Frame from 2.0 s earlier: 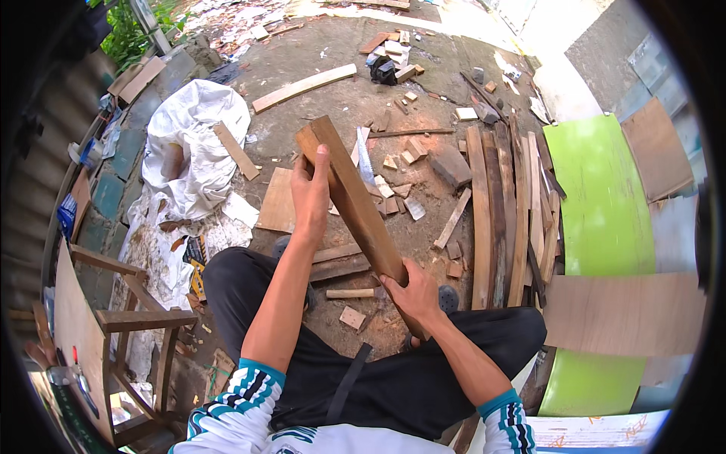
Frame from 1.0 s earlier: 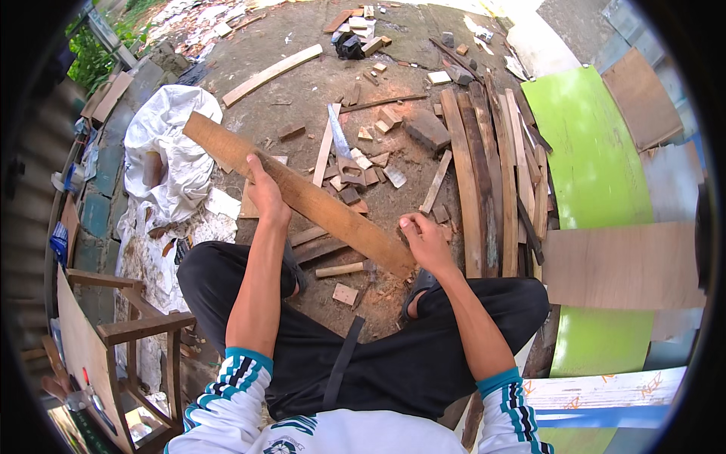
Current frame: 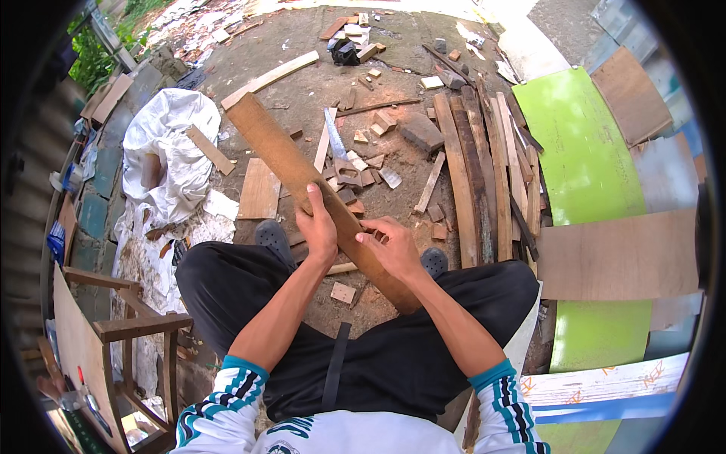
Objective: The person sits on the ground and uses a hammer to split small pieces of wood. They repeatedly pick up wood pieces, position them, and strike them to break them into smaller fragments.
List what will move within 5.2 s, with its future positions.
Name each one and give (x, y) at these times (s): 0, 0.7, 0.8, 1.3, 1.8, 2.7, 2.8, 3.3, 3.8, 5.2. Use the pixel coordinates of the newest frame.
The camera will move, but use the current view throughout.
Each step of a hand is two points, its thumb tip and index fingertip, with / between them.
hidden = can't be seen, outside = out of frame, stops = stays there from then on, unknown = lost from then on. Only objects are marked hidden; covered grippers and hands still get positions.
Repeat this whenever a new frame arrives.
orange-brown wooden plank: (323, 204) (324, 199) (323, 195) (344, 191) (365, 180) (392, 170) (414, 159) (565, 195) (561, 210) (448, 242)
left hand: (309, 185)/(314, 188) (309, 186)/(324, 189) (313, 187)/(332, 191) (318, 174)/(306, 174) (359, 169)/(319, 154) (385, 225)/(392, 229) (391, 231)/(393, 238) (448, 258)/(438, 263) (437, 245)/(431, 267) (381, 271)/(371, 272)
right hand: (359, 238)/(363, 223) (376, 220)/(385, 202) (355, 239)/(373, 203) (354, 239)/(375, 212) (364, 230)/(387, 207) (392, 216)/(404, 196) (402, 203)/(417, 186) (566, 205)/(571, 195) (542, 217)/(561, 220) (459, 262)/(465, 256)

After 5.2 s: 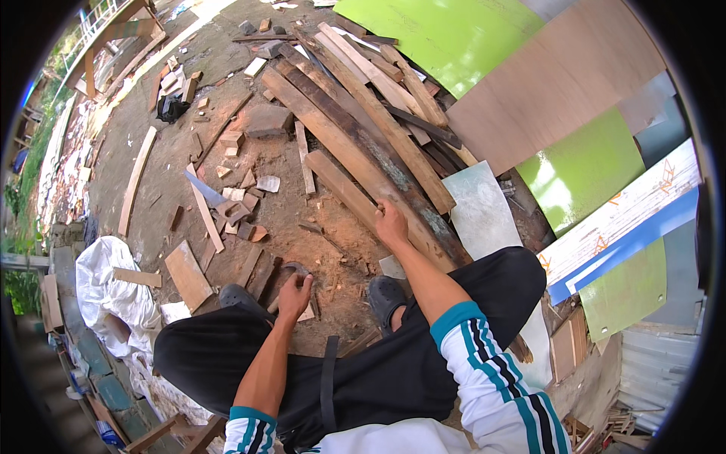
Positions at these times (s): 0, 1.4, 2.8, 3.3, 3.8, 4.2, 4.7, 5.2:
weathered grey-brown plank with nails: (352, 111) (352, 111) (356, 114) (366, 115) (340, 102) (342, 147) (299, 246) (292, 251)
long light-brown wooden batten: (382, 117) (368, 102) (351, 129) stops
left hand: (310, 277)/(306, 281) (321, 290)/(313, 292) (310, 300)/(304, 301) (313, 295)/(307, 297) (326, 276)/(319, 274) (310, 220)/(320, 220) (265, 222)/(300, 212) (252, 229)/(273, 225)
right hand: (375, 213)/(378, 201) (417, 191)/(442, 181) (409, 176)/(421, 178) (419, 159)/(427, 161) (376, 125)/(387, 119) (399, 168)/(415, 169) (359, 301)/(370, 298) (368, 271)/(355, 276)

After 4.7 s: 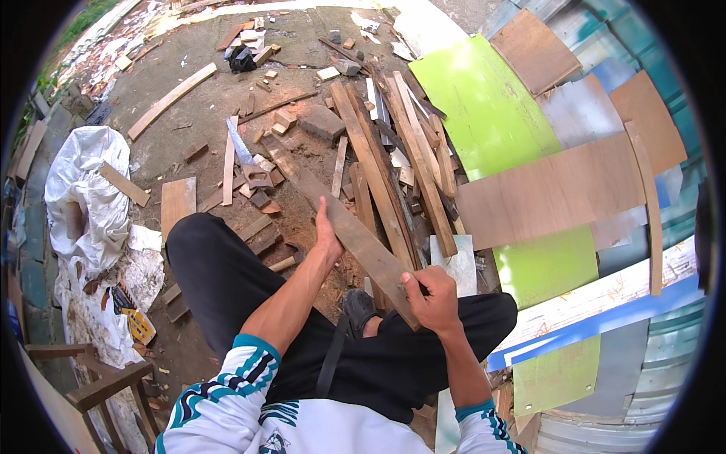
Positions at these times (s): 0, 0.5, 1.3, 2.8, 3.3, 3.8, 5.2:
weathered grey-brown plank with nails: (344, 227) (330, 230) (271, 224) (271, 253) (272, 254) (270, 253) (280, 240)
left hand: (319, 196)/(347, 204) (301, 197)/(313, 204) (237, 183)/(250, 189) (225, 231)/(251, 226) (222, 237)/(253, 230) (224, 237)/(255, 228) (257, 216)/(263, 229)
right hand: (409, 273)/(411, 277) (423, 254)/(406, 257) (372, 243)/(372, 253) (343, 276)/(346, 262) (338, 281)/(348, 271) (345, 279)/(344, 266) (375, 262)/(372, 244)

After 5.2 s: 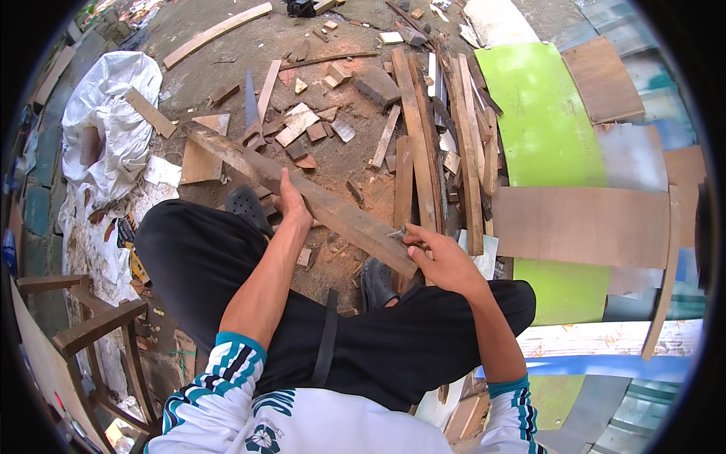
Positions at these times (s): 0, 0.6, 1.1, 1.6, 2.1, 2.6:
weathered grey-brown plank with nails: (306, 199) (304, 200) (292, 194) (288, 190) stops
left hand: (285, 168)/(287, 182) (279, 165)/(265, 192) (275, 169)/(246, 203) (267, 167)/(284, 175) (292, 170)/(291, 185) (291, 167)/(292, 183)
right hand: (412, 249)/(410, 228) (385, 237)/(393, 223) (385, 200)/(384, 212) (384, 218)/(388, 191) (389, 217)/(395, 190) (390, 200)/(400, 192)

